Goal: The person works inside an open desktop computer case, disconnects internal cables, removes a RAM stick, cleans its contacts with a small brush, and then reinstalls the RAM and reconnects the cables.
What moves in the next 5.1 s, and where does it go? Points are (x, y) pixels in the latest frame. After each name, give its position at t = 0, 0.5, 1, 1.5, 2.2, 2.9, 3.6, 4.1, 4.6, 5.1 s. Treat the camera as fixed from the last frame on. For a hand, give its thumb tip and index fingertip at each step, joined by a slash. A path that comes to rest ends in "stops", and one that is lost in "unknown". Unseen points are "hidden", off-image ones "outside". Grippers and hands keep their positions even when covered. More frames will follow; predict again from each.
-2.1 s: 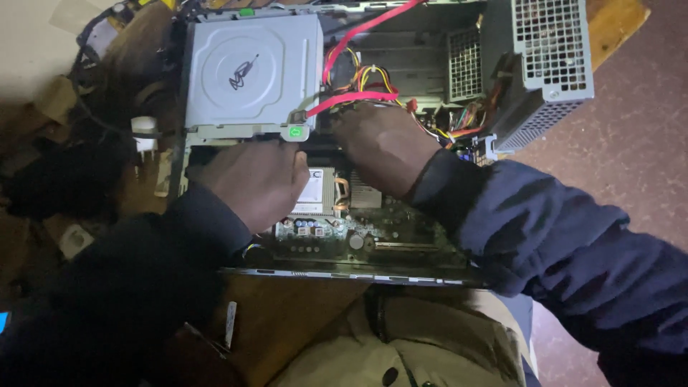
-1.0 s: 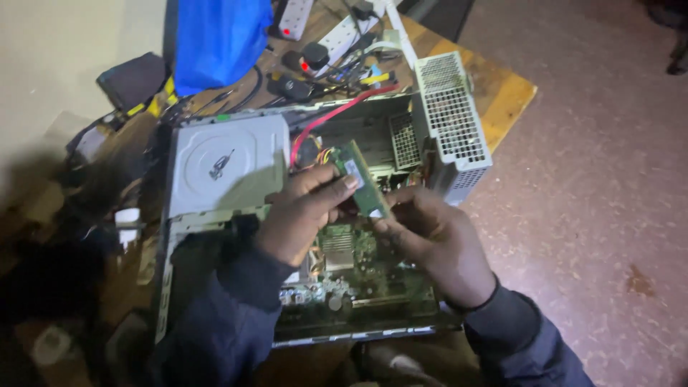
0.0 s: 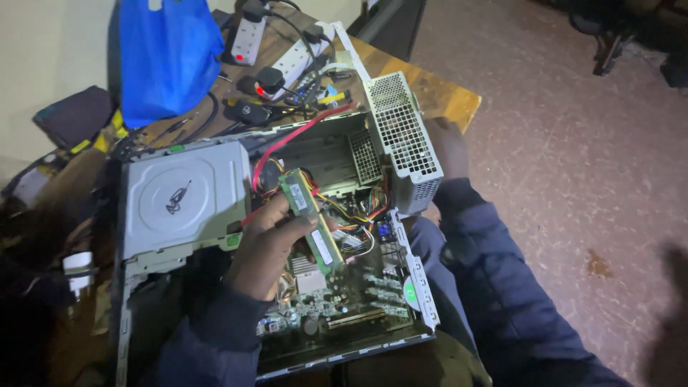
green RAM stick: (312, 220) (308, 152) (283, 149) (273, 146) (259, 130) (293, 152) (285, 152) (308, 173) (302, 169) (288, 141)
small black and pink brush: hidden (436, 94) (315, 185) (329, 150) (317, 175) (333, 164) (357, 161) (332, 133) (330, 143) (328, 143)
left hand: (316, 215)/(321, 199) (315, 145)/(318, 143) (282, 149)/(300, 142) (268, 139)/(290, 135) (260, 135)/(277, 132) (290, 153)/(304, 143) (296, 147)/(296, 142) (299, 153)/(303, 153) (291, 154)/(295, 150) (282, 144)/(287, 132)
right hand: (418, 139)/(415, 130) (433, 105)/(447, 101) (337, 215)/(328, 192) (342, 178)/(326, 140) (327, 193)/(315, 174) (340, 183)/(334, 153) (340, 172)/(329, 168) (314, 148)/(311, 159) (308, 169)/(308, 163) (311, 176)/(314, 170)

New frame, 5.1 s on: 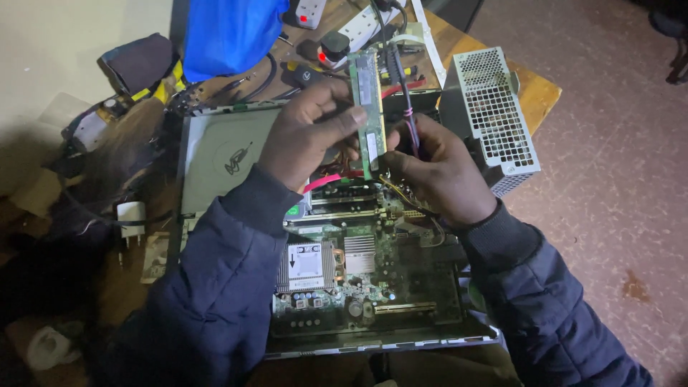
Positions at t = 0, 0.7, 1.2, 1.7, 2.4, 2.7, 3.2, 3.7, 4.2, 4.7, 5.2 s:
green RAM stick: (368, 114) (372, 116) (363, 109) (302, 72) (336, 97) (344, 108) (356, 126) (336, 132) (340, 125) (333, 125) (336, 121)
small black and pink brush: (411, 121) (412, 120) (406, 126) (384, 142) (390, 140) (390, 140) (417, 120) (396, 130) (372, 157) (375, 151) (357, 184)
left hand: (363, 117)/(367, 104) (379, 145)/(391, 114) (373, 137)/(383, 105) (312, 83)/(319, 64) (346, 110)/(354, 101) (350, 119)/(356, 110) (363, 127)/(370, 109) (346, 95)/(366, 109) (319, 71)/(372, 118) (339, 84)/(366, 114) (327, 89)/(370, 92)
right hand: (384, 156)/(390, 149) (394, 146)/(398, 147) (380, 157)/(383, 147) (384, 150)/(384, 136) (393, 145)/(388, 143) (392, 143)/(390, 147) (415, 127)/(404, 118) (398, 132)/(391, 113) (378, 165)/(380, 157) (382, 156)/(380, 150) (365, 193)/(363, 186)

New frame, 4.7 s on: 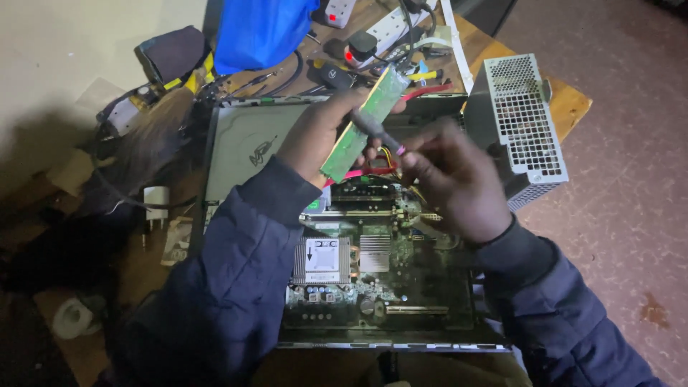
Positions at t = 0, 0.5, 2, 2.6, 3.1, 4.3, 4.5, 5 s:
green RAM stick: (364, 124) (366, 119) (372, 127) (373, 129) (368, 120) (383, 116) (383, 117) (388, 133)
small black and pink brush: (402, 152) (383, 183) (418, 143) (439, 126) (448, 129) (424, 143) stops
left hand: (375, 83)/(397, 114) (361, 88)/(402, 93) (373, 90)/(393, 133) (381, 97)/(412, 113) (366, 89)/(404, 105) (383, 110)/(361, 115) (383, 112)/(363, 115) (393, 125)/(379, 125)
right hand: (409, 157)/(407, 151) (390, 192)/(389, 186) (419, 150)/(421, 152) (441, 133)/(438, 137) (439, 133)/(445, 133) (417, 148)/(419, 153) (417, 148)/(421, 154) (417, 149)/(424, 156)

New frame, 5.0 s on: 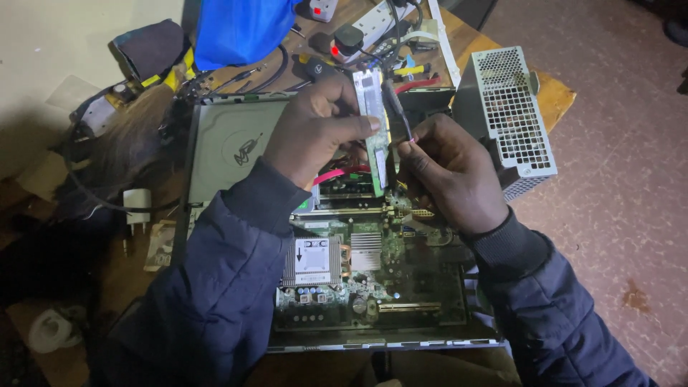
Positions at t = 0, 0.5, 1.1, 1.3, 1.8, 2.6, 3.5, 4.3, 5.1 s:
green RAM stick: (373, 130) (378, 139) (320, 80) (314, 73) (351, 106) (348, 99) (346, 103) (365, 137) (371, 126)
small black and pink brush: (413, 143) (409, 143) (396, 162) (395, 162) (401, 155) (402, 154) (400, 157) (410, 120) (406, 132)
left hand: (378, 122)/(363, 121) (381, 125)/(370, 126) (318, 69)/(300, 76) (308, 62)/(294, 71) (346, 88)/(353, 88) (341, 83)/(343, 85) (340, 88)/(340, 89) (367, 117)/(366, 118) (388, 108)/(390, 97)
right hand: (403, 145)/(411, 152) (400, 150)/(409, 153) (389, 168)/(397, 173) (388, 169)/(399, 174) (393, 159)/(400, 165) (393, 160)/(400, 165) (391, 163)/(400, 171) (406, 122)/(398, 121) (396, 137)/(398, 137)

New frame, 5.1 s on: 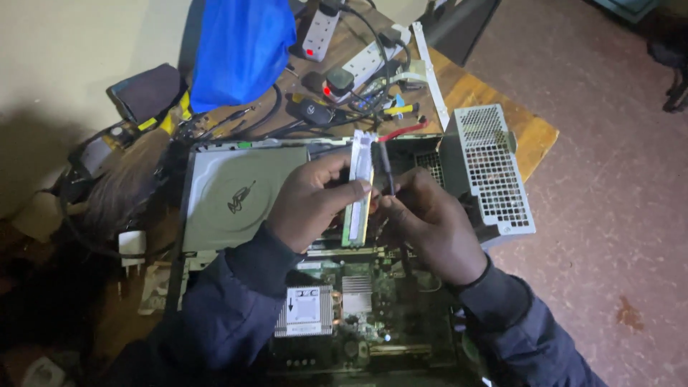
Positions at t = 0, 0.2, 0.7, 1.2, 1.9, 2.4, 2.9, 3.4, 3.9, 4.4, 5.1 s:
green RAM stick: (358, 189) (363, 201) (362, 196) (361, 193) (334, 159) (333, 154) (330, 153) (314, 139) (309, 134) (315, 140) (347, 166)
small black and pink brush: (392, 193) (395, 191) (387, 206) (387, 210) (392, 201) (386, 204) (387, 207) (385, 209) (387, 208) stops
left hand: (374, 177)/(377, 159) (379, 195)/(381, 189) (375, 189)/(378, 181) (374, 187)/(371, 179) (339, 159)/(342, 131) (340, 168)/(345, 137) (336, 158)/(338, 129) (316, 147)/(321, 115) (309, 141)/(315, 117) (313, 146)/(322, 123) (345, 167)/(351, 137)
right hand: (382, 199)/(384, 196) (385, 196)/(383, 193) (367, 209)/(369, 200) (369, 223)/(371, 213) (393, 207)/(379, 197) (387, 211)/(377, 200) (384, 213)/(374, 200) (381, 215)/(380, 215) (385, 212)/(381, 211) (382, 213)/(377, 207) (386, 210)/(379, 201)

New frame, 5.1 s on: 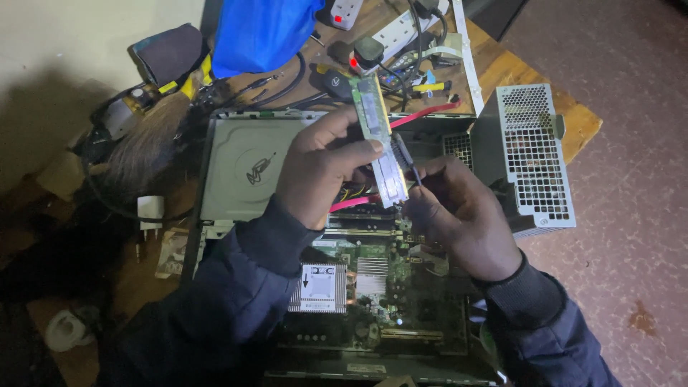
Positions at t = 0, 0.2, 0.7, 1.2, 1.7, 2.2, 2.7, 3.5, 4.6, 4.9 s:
green RAM stick: (378, 141) (370, 129) (363, 125) (392, 153) (383, 148) (382, 153) (400, 178) (394, 173) (399, 180) (397, 179)
small black and pink brush: (419, 185) (418, 186) (416, 189) (430, 173) (426, 182) (420, 185) (430, 178) stops
left hand: (377, 142)/(385, 109) (370, 134)/(371, 100) (363, 132)/(369, 101) (391, 157)/(401, 143) (385, 151)/(373, 162) (386, 153)/(390, 140) (404, 178)/(414, 168) (395, 177)/(410, 160) (400, 184)/(414, 172) (398, 180)/(402, 179)
right hand: (416, 191)/(410, 182) (415, 193)/(411, 185) (415, 195)/(414, 197) (428, 179)/(424, 171) (427, 187)/(422, 179) (420, 192)/(420, 188) (424, 184)/(426, 181) (419, 189)/(423, 187) stops

